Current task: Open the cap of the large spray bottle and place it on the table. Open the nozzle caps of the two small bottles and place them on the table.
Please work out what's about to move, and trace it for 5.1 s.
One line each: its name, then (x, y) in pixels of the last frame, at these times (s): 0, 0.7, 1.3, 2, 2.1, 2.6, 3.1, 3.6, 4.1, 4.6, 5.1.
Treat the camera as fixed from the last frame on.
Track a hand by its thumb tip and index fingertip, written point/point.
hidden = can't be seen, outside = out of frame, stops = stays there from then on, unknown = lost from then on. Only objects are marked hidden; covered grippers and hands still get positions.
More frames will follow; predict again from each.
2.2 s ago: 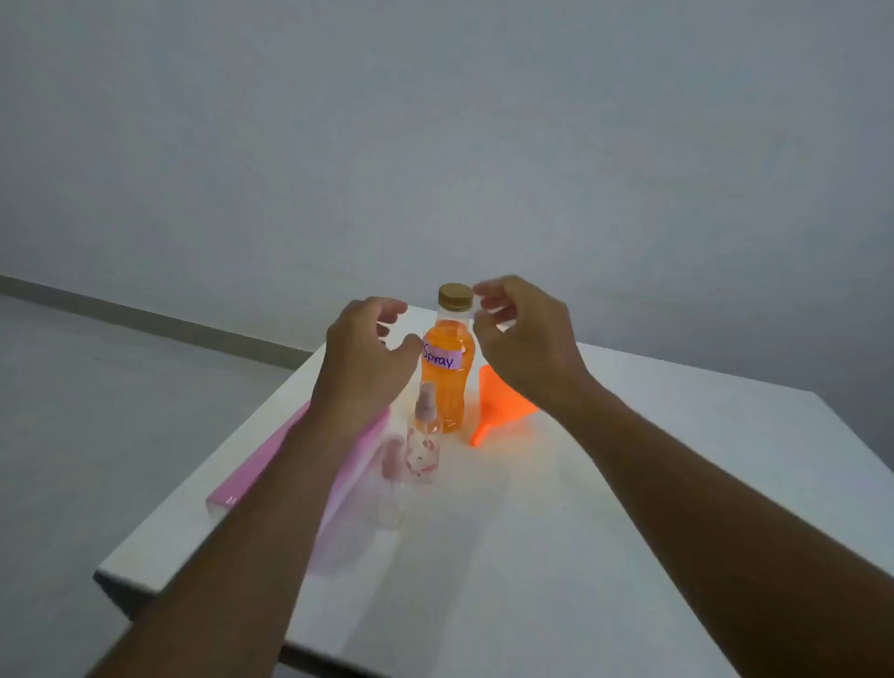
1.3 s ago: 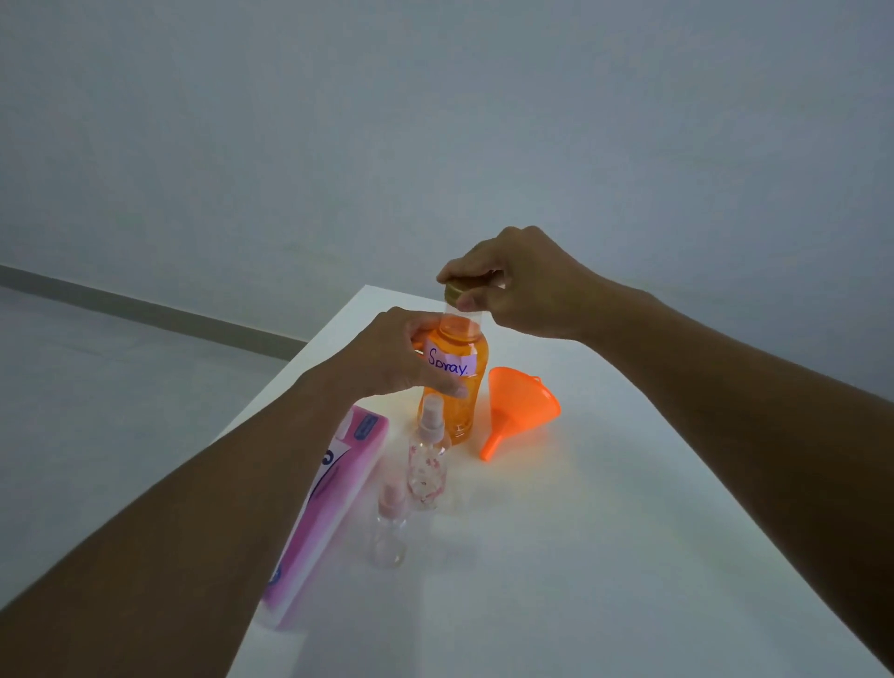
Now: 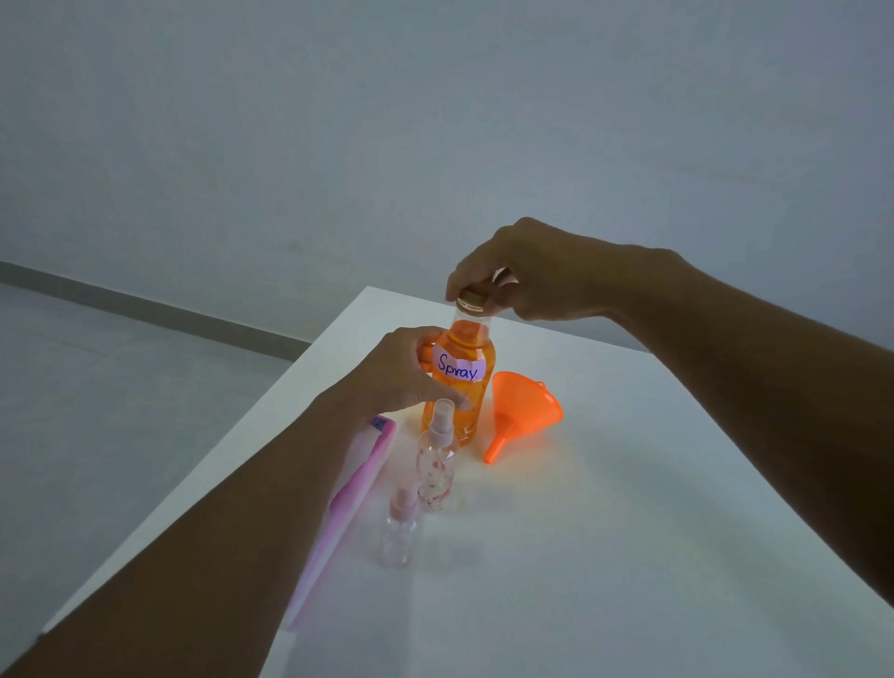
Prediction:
gold bottle cap: (474, 298) hidden hidden (511, 486) stops
small bottle with red pattern: (434, 474) (434, 474) (434, 474) (523, 456) (552, 457) (724, 612) (709, 637) (748, 618) (736, 616) (749, 609) (810, 655)
whitish spray nozzle: (443, 421) (443, 421) (443, 421) (559, 386) (597, 377) (766, 522) (766, 575) (820, 567) (815, 565) (821, 556) outside
left hand: (474, 398)/(463, 348) (466, 429)/(456, 355) (360, 424)/(391, 403) (444, 428)/(480, 383) (529, 463)/(539, 405) (726, 634)/(720, 598) (727, 659)/(706, 602) (755, 639)/(734, 575) (765, 650)/(732, 578) (773, 649)/(739, 573) outside/(797, 625)
right hand: (497, 295)/(454, 294) (513, 475)/(523, 466) (474, 444)/(481, 419) (550, 390)/(546, 378) (593, 382)/(589, 363) (762, 543)/(743, 532) (756, 596)/(759, 541) (795, 579)/(812, 522) (792, 592)/(816, 524) (813, 585)/(822, 531) outside

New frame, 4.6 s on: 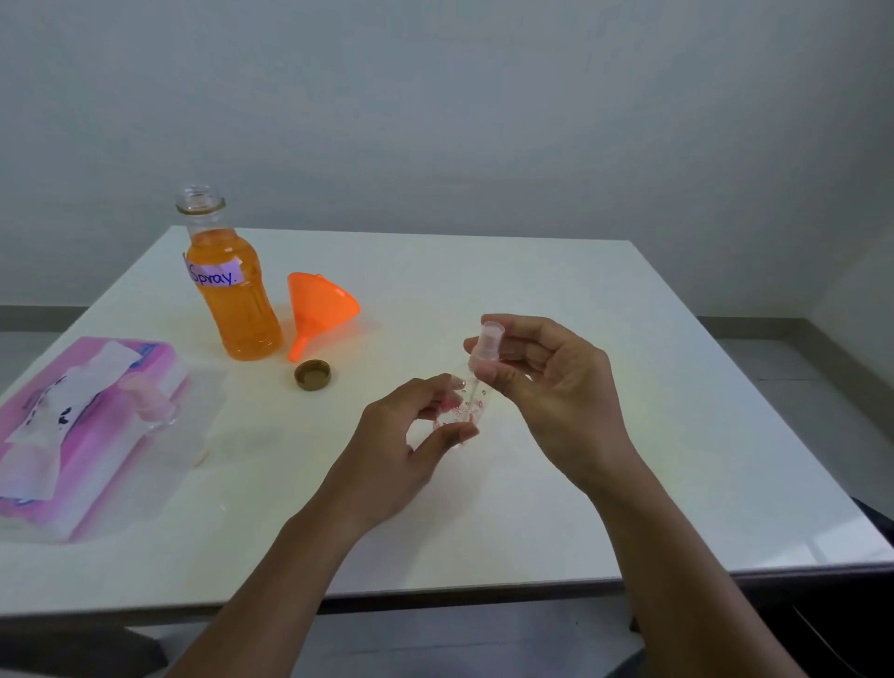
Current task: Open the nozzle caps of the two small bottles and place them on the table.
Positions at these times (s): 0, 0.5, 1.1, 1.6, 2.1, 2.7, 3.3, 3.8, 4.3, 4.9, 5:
small bottle with red pattern: (462, 404) (509, 423) (579, 383) (589, 389) (594, 389) (587, 395) stops
whitish spray nozzle: (487, 345) (716, 266) (604, 380) (609, 386) (613, 389) hidden hidden hidden hidden hidden hidden
small plain clear bottle: (176, 440) (176, 440) (176, 440) (176, 440) (176, 440) (176, 440) (176, 440) (221, 422) (377, 437) (433, 410) (428, 409)
pink spray nozzle: (154, 407) (154, 407) (154, 407) (154, 407) (154, 407) (154, 407) (154, 407) (222, 366) (400, 384) (471, 358) (461, 358)
left hand: (471, 425)/(462, 382) (520, 451)/(506, 407) (583, 408)/(566, 371) (597, 421)/(575, 373) (602, 430)/(575, 374) (380, 440)/(380, 407) (195, 435)/(128, 402) (232, 435)/(200, 398) (398, 451)/(388, 407) (451, 422)/(439, 384) (443, 421)/(434, 383)
right hand: (479, 368)/(487, 326) (697, 287)/(694, 267) (604, 380)/(610, 392) (608, 384)/(618, 380) (613, 391)/(623, 379) (600, 387)/(589, 373) (199, 391)/(199, 366) (183, 398)/(204, 384) (373, 404)/(387, 340) (454, 373)/(470, 336) (452, 380)/(464, 328)

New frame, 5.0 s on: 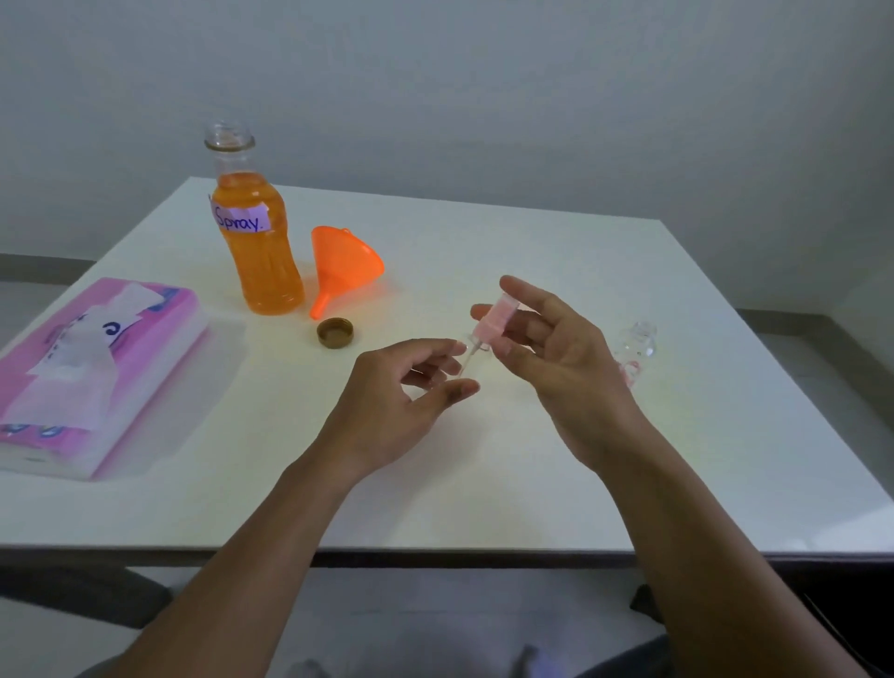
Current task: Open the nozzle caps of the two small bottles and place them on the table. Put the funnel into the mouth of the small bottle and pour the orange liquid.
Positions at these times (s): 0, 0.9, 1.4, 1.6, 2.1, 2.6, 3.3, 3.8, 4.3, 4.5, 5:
large bottle labeled Spray: (253, 228) (253, 228) (253, 228) (253, 228) (253, 228) (253, 228) (253, 228) (253, 228) (251, 229) (234, 224) (245, 256)
pink spray nozzle: (496, 319) (504, 315) (586, 278) (521, 334) (506, 356) stops
orange plastic funnel: (344, 263) (344, 263) (344, 263) (344, 263) (344, 263) (344, 263) (344, 263) (344, 263) (337, 250) (328, 220) (435, 193)
left hand: (475, 381)/(465, 344) (467, 388)/(460, 354) (462, 378)/(448, 350) (468, 369)/(452, 344) (470, 381)/(448, 340) (470, 385)/(450, 357) (263, 318)/(266, 286) (259, 244)/(201, 185) (279, 227)/(226, 186) (265, 222)/(209, 176) (283, 264)/(227, 196)
right hand: (487, 339)/(500, 288) (498, 323)/(512, 282) (576, 284)/(608, 237) (507, 341)/(532, 309) (490, 360)/(514, 332) (503, 344)/(510, 352) (424, 337)/(412, 311) (308, 266)/(382, 267) (300, 247)/(369, 239) (291, 223)/(365, 198) (432, 121)/(477, 164)

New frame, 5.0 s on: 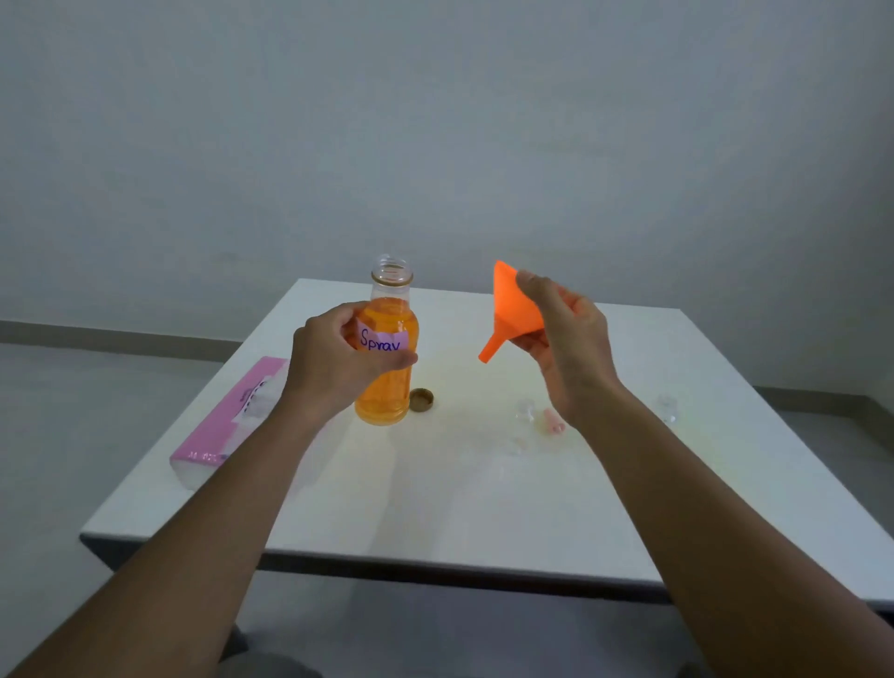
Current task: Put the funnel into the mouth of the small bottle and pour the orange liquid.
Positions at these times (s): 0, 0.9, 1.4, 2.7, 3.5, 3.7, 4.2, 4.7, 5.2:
large bottle labeled Spray: (387, 345) (436, 375) (438, 377) (434, 393) (444, 359) (446, 358) (446, 346) (442, 340) (440, 337)
orange plastic funnel: (514, 308) (552, 343) (539, 365) (539, 369) (543, 363) stops
left hand: (416, 351)/(377, 307) (463, 380)/(426, 324) (466, 379)/(425, 323) (455, 412)/(427, 354) (462, 390)/(452, 323) (462, 387)/(456, 320) (443, 372)/(463, 318) (436, 364)/(461, 308) (432, 358)/(461, 302)
right hand: (521, 274)/(538, 286) (537, 351)/(581, 305) (524, 378)/(569, 318) (522, 388)/(562, 331) (541, 384)/(563, 326) stops

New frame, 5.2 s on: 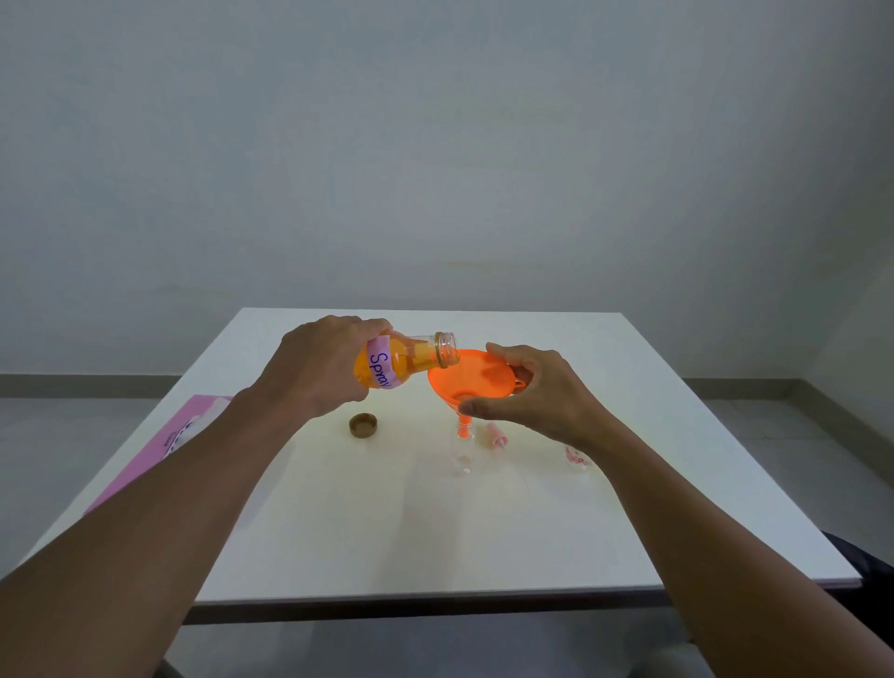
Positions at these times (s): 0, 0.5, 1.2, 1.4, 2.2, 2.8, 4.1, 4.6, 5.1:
large bottle labeled Spray: (367, 363) (369, 360) (369, 361) (369, 361) (367, 360) (368, 362) (368, 360) (369, 364) (378, 386)
left hand: (359, 385)/(386, 327) (360, 381)/(387, 322) (360, 379)/(387, 320) (361, 379)/(388, 318) (357, 379)/(387, 319) (356, 382)/(385, 322) (355, 379)/(385, 319) (358, 386)/(384, 325) (396, 414)/(378, 351)

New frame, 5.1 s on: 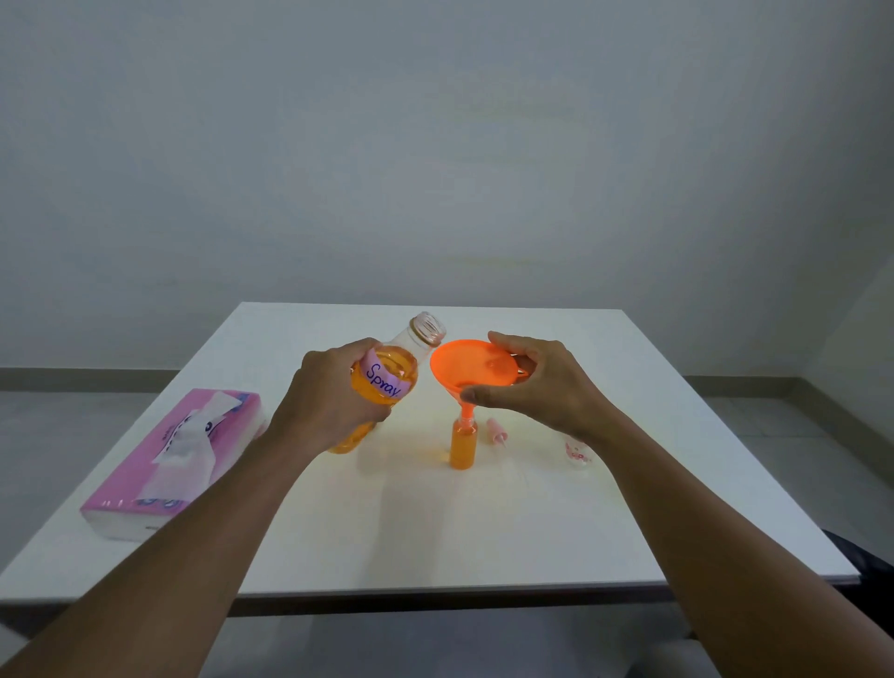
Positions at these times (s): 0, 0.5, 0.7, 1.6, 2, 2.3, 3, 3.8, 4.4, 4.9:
large bottle labeled Spray: (379, 380) (375, 398) (374, 397) (481, 342) (530, 344) (525, 343) (515, 341) (517, 333) stops
orange plastic funnel: (474, 370) (477, 365) (477, 363) (617, 328) (640, 343) (628, 353) (616, 364) stops
left hand: (396, 409)/(378, 346) (397, 420)/(369, 362) (397, 418)/(369, 361) (507, 377)/(482, 309) (552, 375)/(526, 309) (548, 372)/(521, 306) (508, 365)/(521, 307) (509, 352)/(528, 304) (509, 344)/(534, 295) (507, 340)/(533, 296)
right hand: (465, 391)/(492, 332) (469, 385)/(497, 326) (470, 383)/(498, 325) (618, 344)/(642, 296) (644, 362)/(659, 313) (632, 373)/(643, 322) (619, 387)/(630, 331) stops

